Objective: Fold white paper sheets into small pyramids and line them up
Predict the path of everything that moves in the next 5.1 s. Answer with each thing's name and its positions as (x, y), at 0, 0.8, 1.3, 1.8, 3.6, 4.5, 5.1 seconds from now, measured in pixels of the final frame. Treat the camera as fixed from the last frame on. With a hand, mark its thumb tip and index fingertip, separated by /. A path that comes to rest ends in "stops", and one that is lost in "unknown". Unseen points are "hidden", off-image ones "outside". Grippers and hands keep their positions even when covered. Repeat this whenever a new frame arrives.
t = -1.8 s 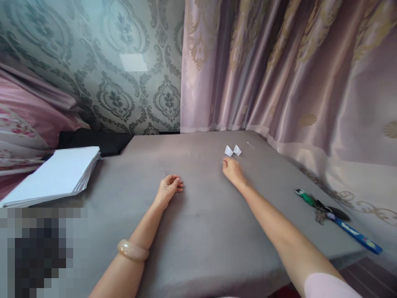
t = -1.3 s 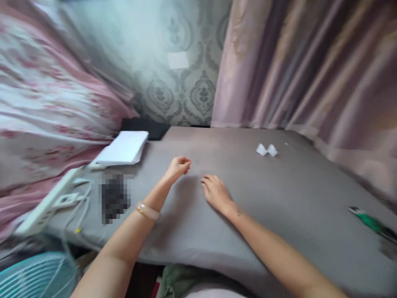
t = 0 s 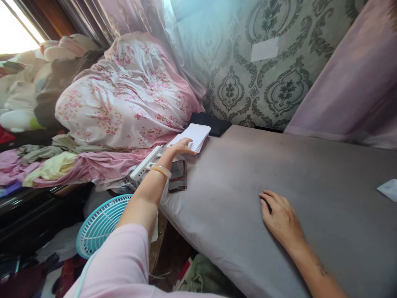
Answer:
white paper sheet: (194, 136) (196, 135) (197, 135) (195, 128) (283, 193) (276, 190) (279, 192)
left hand: (195, 154)/(193, 142) (195, 148)/(191, 144) (193, 146)/(191, 143) (191, 139)/(189, 138) unknown
right hand: (263, 201)/(259, 195) (264, 202)/(259, 195) (293, 200)/(284, 193) (307, 198)/(300, 197) (302, 225)/(300, 205) (299, 203)/(283, 189) (303, 205)/(289, 189)

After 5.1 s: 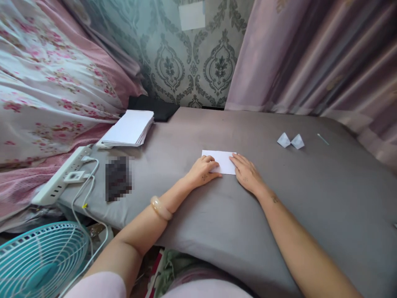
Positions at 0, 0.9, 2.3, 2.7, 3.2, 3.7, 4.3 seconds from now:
left hand: (222, 175)/(220, 168) (206, 164)/(210, 156) (214, 165)/(210, 172) (214, 166)/(209, 170) (216, 169)/(218, 169) (215, 170)/(213, 158) (212, 166)/(211, 166)
right hand: (238, 167)/(229, 157) (236, 165)/(239, 160) (233, 165)/(238, 171) (232, 166)/(238, 172) (231, 168)/(226, 163) (219, 181)/(225, 166) (243, 169)/(238, 162)

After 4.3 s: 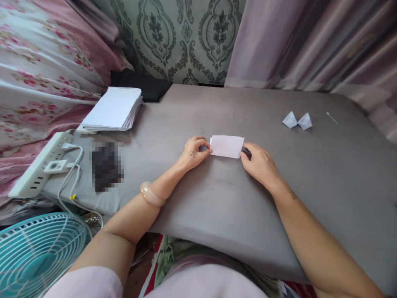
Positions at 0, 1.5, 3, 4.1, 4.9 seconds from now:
white paper sheet: (226, 147) (218, 143) (218, 141) (220, 140) (215, 146)
left hand: (210, 151)/(210, 150) (213, 157)/(213, 155) (213, 150)/(210, 153) (210, 145)/(205, 137) (209, 159)/(211, 154)
right hand: (244, 153)/(239, 145) (233, 157)/(228, 155) (232, 148)/(235, 152) (218, 160)/(218, 150) (225, 154)/(222, 148)

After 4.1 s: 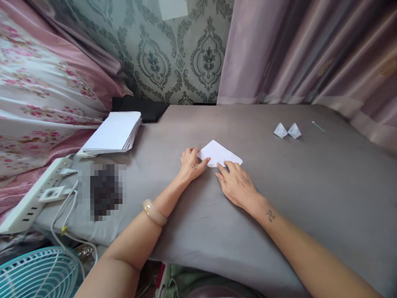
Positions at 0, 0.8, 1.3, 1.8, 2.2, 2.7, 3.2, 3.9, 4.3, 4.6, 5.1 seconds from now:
left hand: (209, 160)/(204, 152) (209, 174)/(210, 168) (204, 171)/(212, 169) (212, 163)/(205, 168) (212, 163)/(209, 165) (210, 163)/(208, 163) (208, 163)/(208, 158) (209, 161)/(208, 155) (221, 175)/(219, 165) (223, 177)/(213, 162) (201, 153)/(197, 145)
right hand: (218, 174)/(216, 164) (224, 167)/(220, 162) (223, 170)/(219, 169) (231, 172)/(219, 170) (232, 173)/(218, 170) (234, 174)/(219, 170) stops

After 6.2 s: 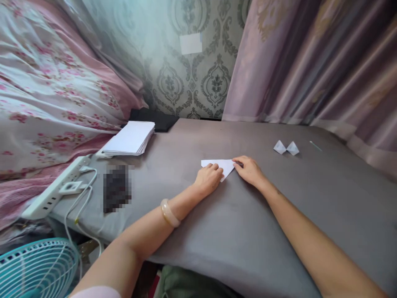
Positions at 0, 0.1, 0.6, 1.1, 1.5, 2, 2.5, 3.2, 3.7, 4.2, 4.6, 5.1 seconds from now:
left hand: (223, 174)/(220, 175) (223, 175)/(220, 176) (222, 176)/(220, 175) (222, 176)/(219, 177) (222, 176)/(219, 178) (217, 174)/(210, 154) (218, 174)/(213, 164) (217, 173)/(217, 167) (214, 181)/(218, 173) (213, 177)/(215, 175) (201, 167)/(204, 166) (204, 166)/(204, 170)
right hand: (235, 163)/(230, 161) (232, 163)/(229, 159) (233, 164)/(232, 159) (233, 160)/(232, 160) (232, 163)/(231, 160) (232, 164)/(229, 166) (233, 165)/(227, 166) (228, 165)/(224, 164) (227, 167)/(217, 165) (228, 168)/(216, 167) (228, 168)/(216, 167) (235, 169)/(226, 170)

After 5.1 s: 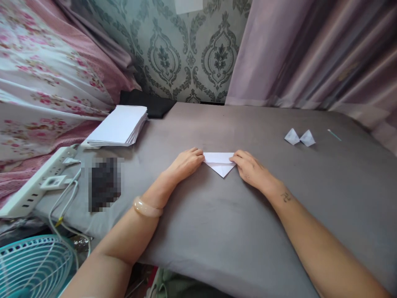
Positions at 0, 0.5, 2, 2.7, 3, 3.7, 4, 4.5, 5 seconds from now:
left hand: (204, 160)/(203, 164) (198, 166)/(199, 169) (215, 159)/(210, 158) (212, 158)/(209, 158) (212, 154)/(211, 154) (206, 159)/(212, 161) (207, 162)/(209, 163) (205, 158)/(201, 161) (204, 156)/(200, 162)
right hand: (240, 163)/(228, 164) (224, 165)/(225, 158) (240, 162)/(238, 149) (241, 160)/(242, 159) (240, 157)/(243, 155) (243, 163)/(231, 161) (238, 164)/(232, 165) (240, 159)/(238, 162) (238, 159)/(240, 164)

